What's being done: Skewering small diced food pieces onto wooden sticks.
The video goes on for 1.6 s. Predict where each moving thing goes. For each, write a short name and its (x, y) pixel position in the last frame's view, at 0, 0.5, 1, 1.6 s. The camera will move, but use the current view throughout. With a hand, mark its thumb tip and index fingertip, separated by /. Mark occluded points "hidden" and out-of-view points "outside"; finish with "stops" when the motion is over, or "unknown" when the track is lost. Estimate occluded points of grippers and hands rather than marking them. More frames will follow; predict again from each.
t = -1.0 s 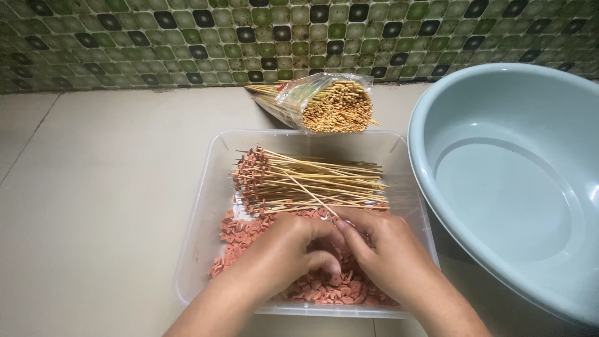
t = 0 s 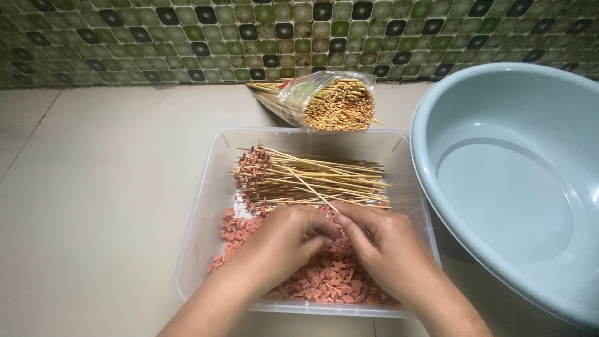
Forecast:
wooden skewer: (320, 197) (320, 180) (315, 182) (312, 184)
left hand: (324, 241)/(340, 240) (295, 171)/(300, 165) (288, 158)/(284, 151) (279, 150)/(274, 146)
right hand: (342, 224)/(330, 205) (352, 222)/(332, 191) (348, 226)/(326, 194) (346, 224)/(324, 195)

